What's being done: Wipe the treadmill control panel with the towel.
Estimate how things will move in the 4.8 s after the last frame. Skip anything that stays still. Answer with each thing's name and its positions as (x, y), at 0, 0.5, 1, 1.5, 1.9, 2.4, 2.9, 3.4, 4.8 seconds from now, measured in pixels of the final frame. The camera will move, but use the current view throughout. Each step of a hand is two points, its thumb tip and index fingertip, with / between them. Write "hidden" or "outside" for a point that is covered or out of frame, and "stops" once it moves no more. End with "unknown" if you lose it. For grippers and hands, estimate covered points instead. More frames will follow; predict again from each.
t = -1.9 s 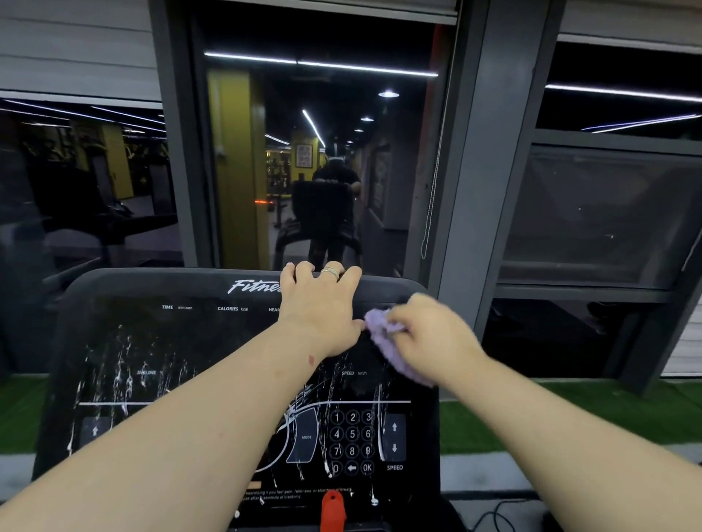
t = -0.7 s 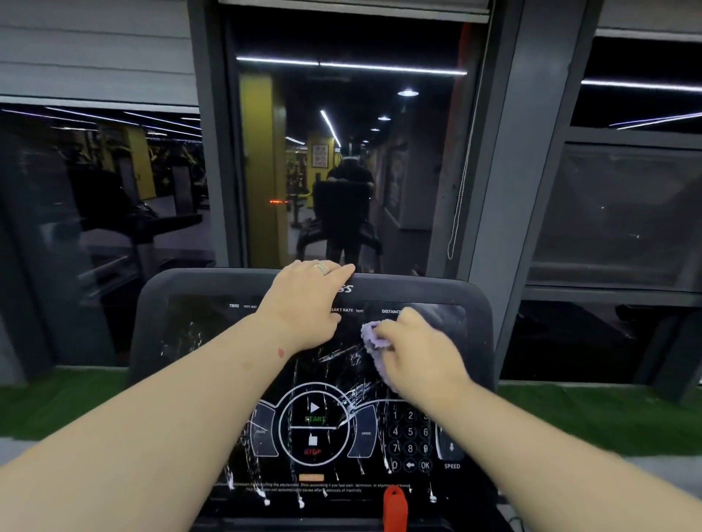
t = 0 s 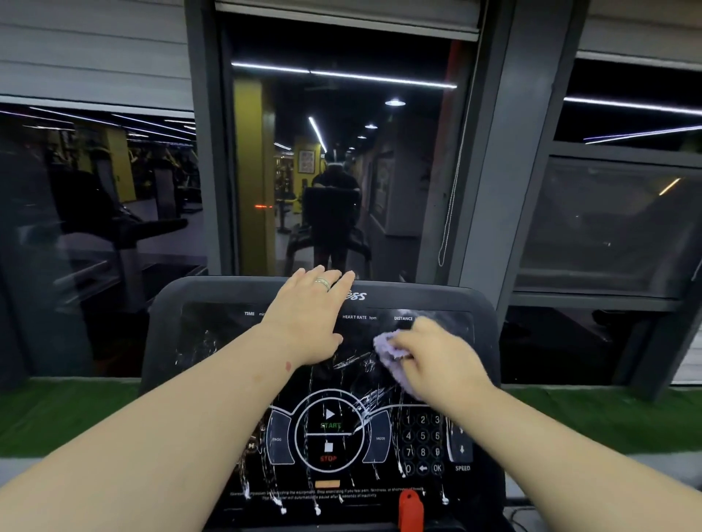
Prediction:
small purple towel: (389, 352) (381, 353) (388, 348) (364, 362) (388, 356) (352, 369) (361, 341) (337, 383) (335, 340)
left hand: (347, 330)/(352, 264) (344, 332)/(350, 266) (332, 329)/(340, 263) (334, 327)/(341, 264) (329, 330)/(337, 266) (320, 330)/(329, 266) (315, 333)/(327, 265) (312, 333)/(325, 266) (302, 321)/(313, 260)
right hand: (404, 352)/(399, 352) (388, 384)/(387, 375) (398, 350)/(394, 351) (379, 366)/(372, 370) (396, 355)/(394, 365) (365, 381)/(350, 378) (368, 342)/(361, 347) (346, 374)/(341, 380) (338, 351)/(336, 345)

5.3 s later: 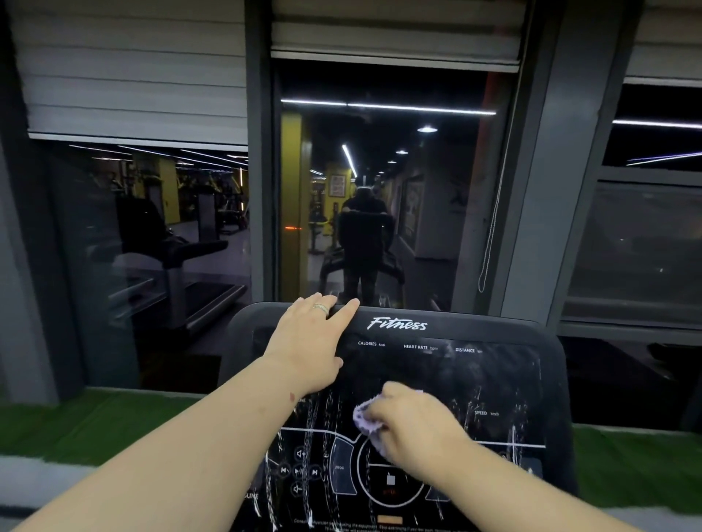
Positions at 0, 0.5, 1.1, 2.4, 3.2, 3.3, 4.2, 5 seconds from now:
small purple towel: (367, 419) (372, 386) (360, 383) (317, 407) (320, 373) (321, 414) (335, 424) (318, 357)
left hand: (345, 352)/(355, 289) (343, 355)/(350, 290) (339, 356)/(339, 290) (295, 358)/(306, 290) (293, 363)/(303, 289) (292, 363)/(302, 290) (308, 363)/(302, 291) (281, 351)/(304, 290)
right hand: (374, 429)/(374, 428) (385, 402)/(378, 403) (371, 397)/(364, 396) (327, 395)/(310, 396) (335, 384)/(326, 391) (329, 404)/(316, 408) (345, 440)/(340, 437) (332, 370)/(325, 370)

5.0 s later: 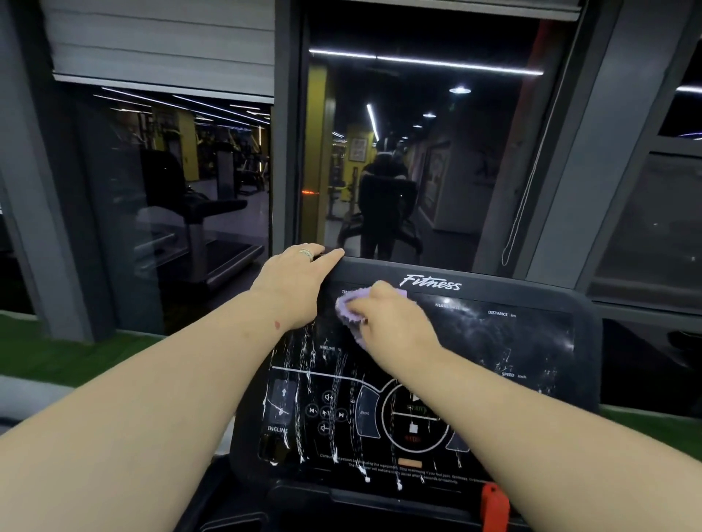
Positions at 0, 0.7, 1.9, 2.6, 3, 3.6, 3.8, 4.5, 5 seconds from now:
small purple towel: (350, 308) (341, 306) (382, 343) (386, 368) (364, 340) (335, 361) (323, 320) (316, 321) (317, 334)
left hand: (313, 301)/(338, 242) (312, 303)/(336, 243) (353, 333)/(383, 322) (352, 384)/(373, 369) (329, 347)/(343, 338) (306, 368)/(326, 360) (292, 343)/(300, 335) (292, 346)/(295, 337) (292, 350)/(296, 343)
right hand: (363, 322)/(356, 321) (354, 332)/(337, 328) (407, 268)/(413, 277) (396, 267)/(405, 270) (394, 274)/(404, 265) stops

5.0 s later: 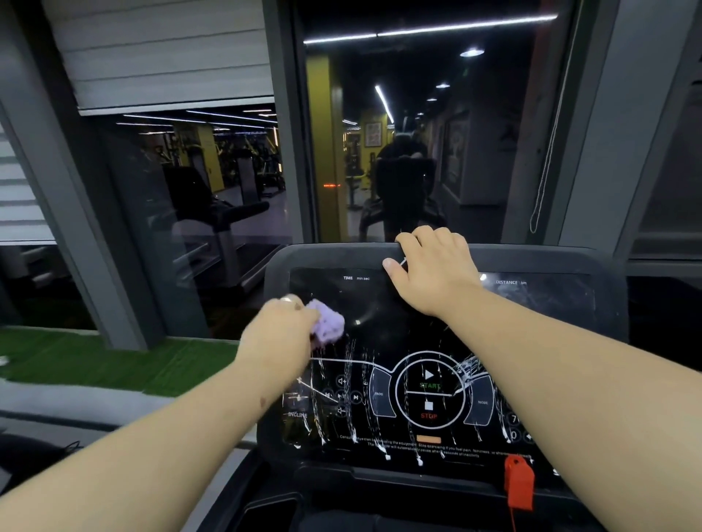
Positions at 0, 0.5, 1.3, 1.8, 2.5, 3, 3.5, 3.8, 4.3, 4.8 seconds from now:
small purple towel: (325, 321) (326, 313) (341, 298) (366, 343) (377, 371) (365, 342) (381, 385) (384, 388) (374, 350) (389, 384)
left hand: (302, 340)/(306, 332) (303, 340)/(308, 334) (312, 318)/(320, 308) (335, 369)/(343, 355) (346, 385)/(362, 371) (343, 359)/(348, 348) (333, 425)/(357, 402) (357, 413)/(366, 397) (340, 369)/(355, 356) (349, 414)/(369, 390)

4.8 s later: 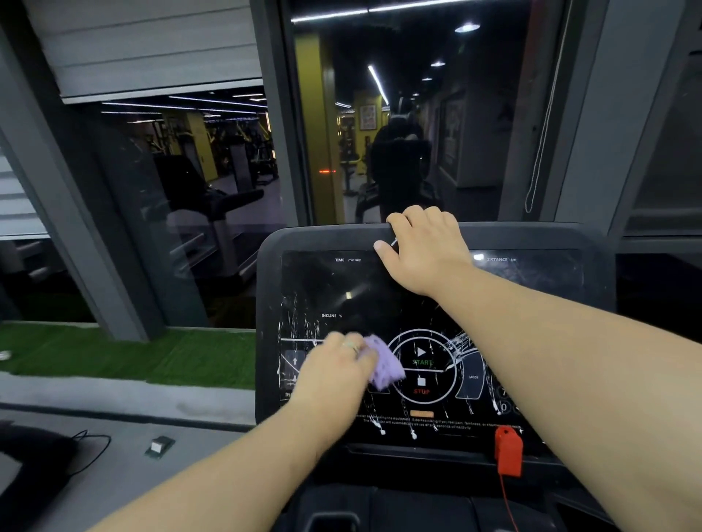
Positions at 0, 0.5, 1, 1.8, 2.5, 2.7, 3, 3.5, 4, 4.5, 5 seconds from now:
small purple towel: (383, 362) (366, 333) (324, 307) (323, 340) (320, 350) (304, 320) (312, 320) (339, 358) (323, 308) (364, 348) (312, 298)
left hand: (344, 392)/(363, 369) (328, 352)/(348, 335) (296, 330)/(308, 317) (303, 366)/(306, 359) (286, 372)/(301, 363) (287, 342)/(287, 337) (292, 342)/(297, 337) (307, 381)/(323, 370) (309, 332)/(309, 330) (335, 376)/(345, 362) (287, 323)/(296, 315)

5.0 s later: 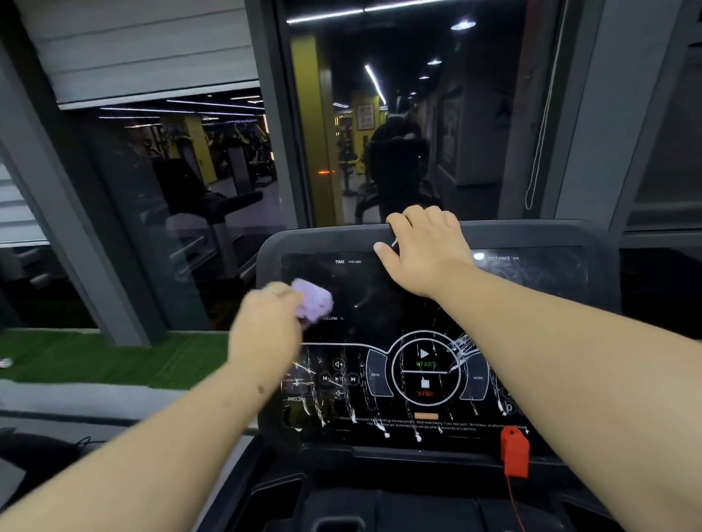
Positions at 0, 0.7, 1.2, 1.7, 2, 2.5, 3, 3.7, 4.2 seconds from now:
small purple towel: (313, 301) (291, 313) (292, 298) (294, 327) (292, 316) (316, 366) (306, 363) (299, 351) (292, 362)
left hand: (288, 326)/(296, 318) (269, 335)/(272, 330) (277, 326)/(273, 320) (278, 359)/(277, 345) (284, 341)/(276, 337) (296, 396)/(302, 387) (278, 385)/(286, 377) (271, 371)/(278, 365) (264, 383)/(271, 379)
right hand: (381, 241)/(397, 226) (355, 250)/(373, 219) (335, 258)/(352, 217) stops

